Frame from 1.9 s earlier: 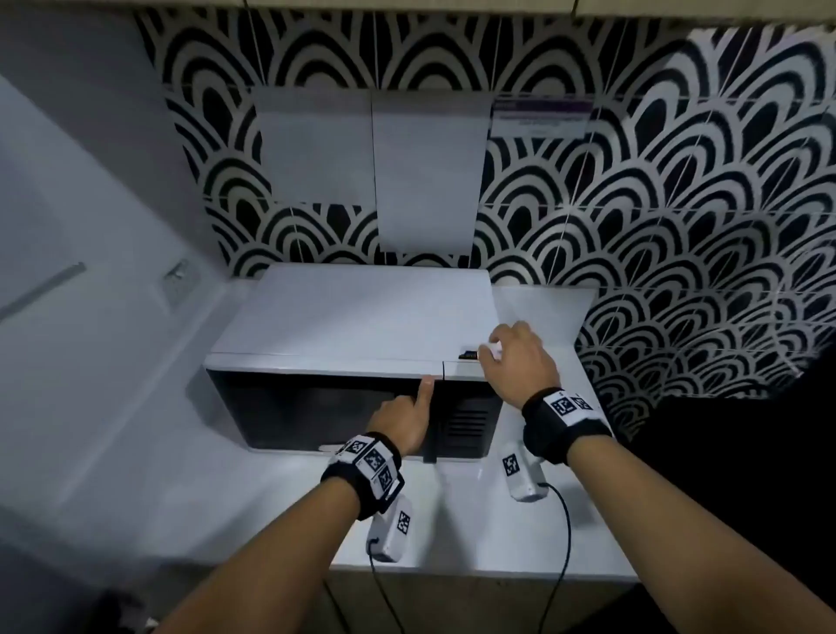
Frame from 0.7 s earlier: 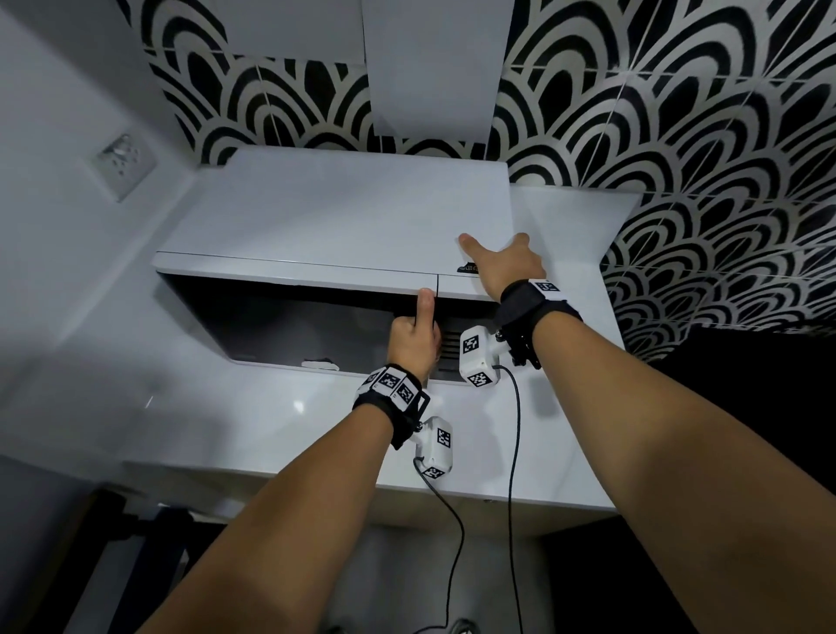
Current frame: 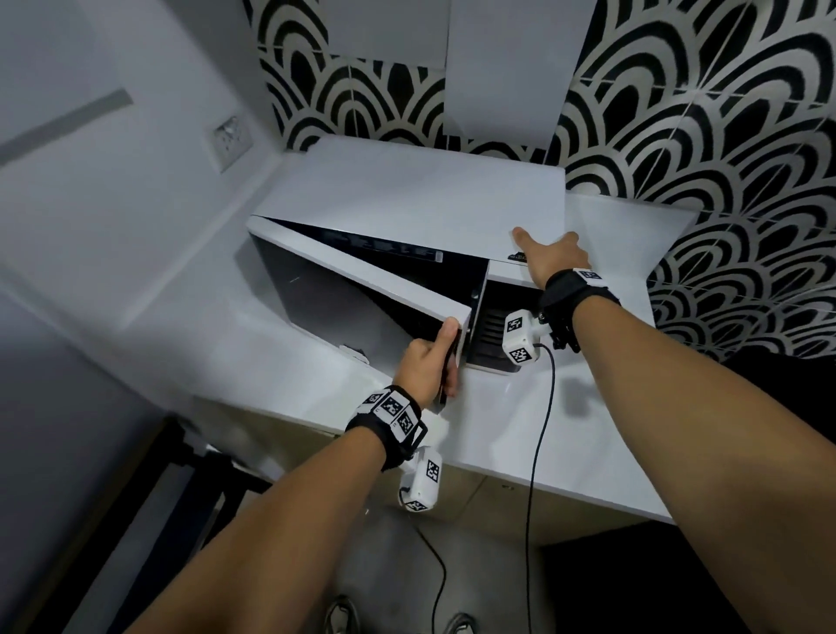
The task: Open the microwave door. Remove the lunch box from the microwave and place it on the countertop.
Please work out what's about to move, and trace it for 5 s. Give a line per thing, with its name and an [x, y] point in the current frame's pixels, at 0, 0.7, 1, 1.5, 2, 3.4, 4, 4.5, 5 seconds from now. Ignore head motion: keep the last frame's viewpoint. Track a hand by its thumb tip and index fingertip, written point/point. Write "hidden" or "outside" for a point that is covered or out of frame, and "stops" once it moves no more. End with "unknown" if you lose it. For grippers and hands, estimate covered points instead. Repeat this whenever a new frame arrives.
white-framed dark microwave door: [355, 303] [324, 334] [281, 317] [225, 346] stops
clear lunch box of rice: hidden [384, 290] [384, 290] [384, 290] [384, 290] [387, 297] [448, 372] [590, 394] [635, 350]
left hand: [454, 318]/[453, 387] [357, 355]/[307, 328] [284, 364]/[245, 325] [215, 327]/[139, 335] [225, 293]/[173, 292] [353, 285]/[355, 301] [416, 348]/[422, 343] [559, 361]/[551, 359] [599, 320]/[583, 330]
right hand: [518, 227]/[562, 243] [519, 230]/[567, 243] [520, 232]/[565, 245] [522, 231]/[566, 245] [519, 232]/[562, 247] [417, 290]/[428, 307] [498, 348]/[484, 359] [644, 373]/[622, 384] [678, 349]/[663, 359]

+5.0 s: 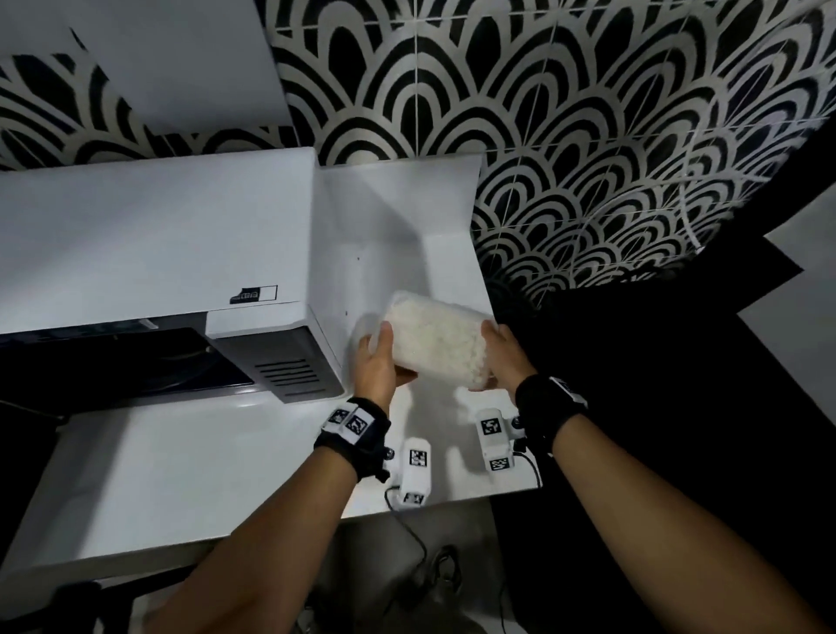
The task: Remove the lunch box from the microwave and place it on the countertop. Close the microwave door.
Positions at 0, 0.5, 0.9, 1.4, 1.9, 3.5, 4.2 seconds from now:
white-framed dark microwave door: [20, 464] [20, 464] [20, 464] [20, 464] [20, 464] outside [89, 447]
clear lunch box of rice: [439, 339] [428, 293] [432, 293] [430, 291] [426, 284] stops
left hand: [389, 323]/[388, 331] [398, 283]/[400, 288] [398, 279]/[398, 285] [397, 284]/[397, 289] [412, 317]/[400, 297] outside [6, 578]/outside
right hand: [481, 322]/[475, 333] [455, 294]/[451, 293] [458, 293]/[453, 301] [453, 287]/[449, 292] [429, 286]/[427, 284] [246, 273]/[319, 284] [274, 267]/[326, 269]

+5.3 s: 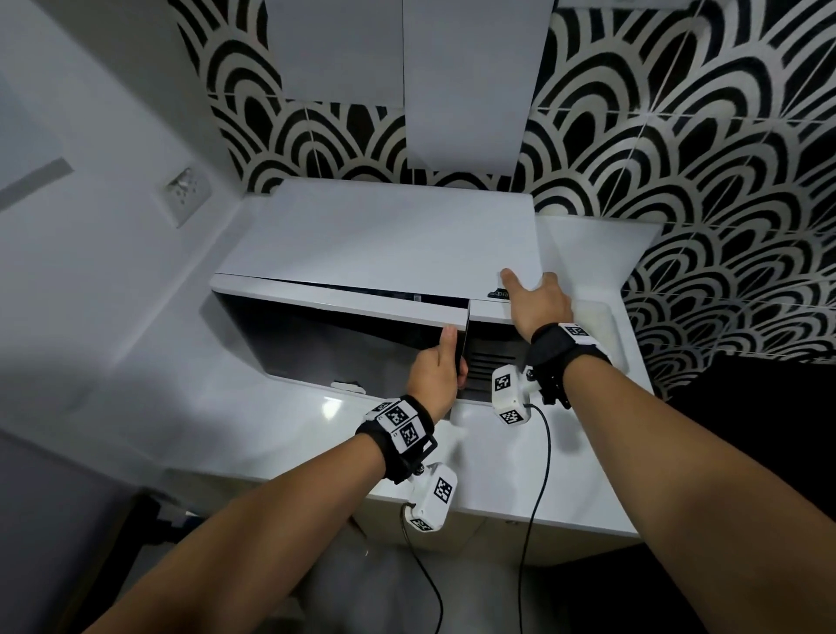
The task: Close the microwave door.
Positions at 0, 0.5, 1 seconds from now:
left hand: [449, 326]/[463, 376] [451, 313]/[467, 362] [459, 313]/[455, 360]

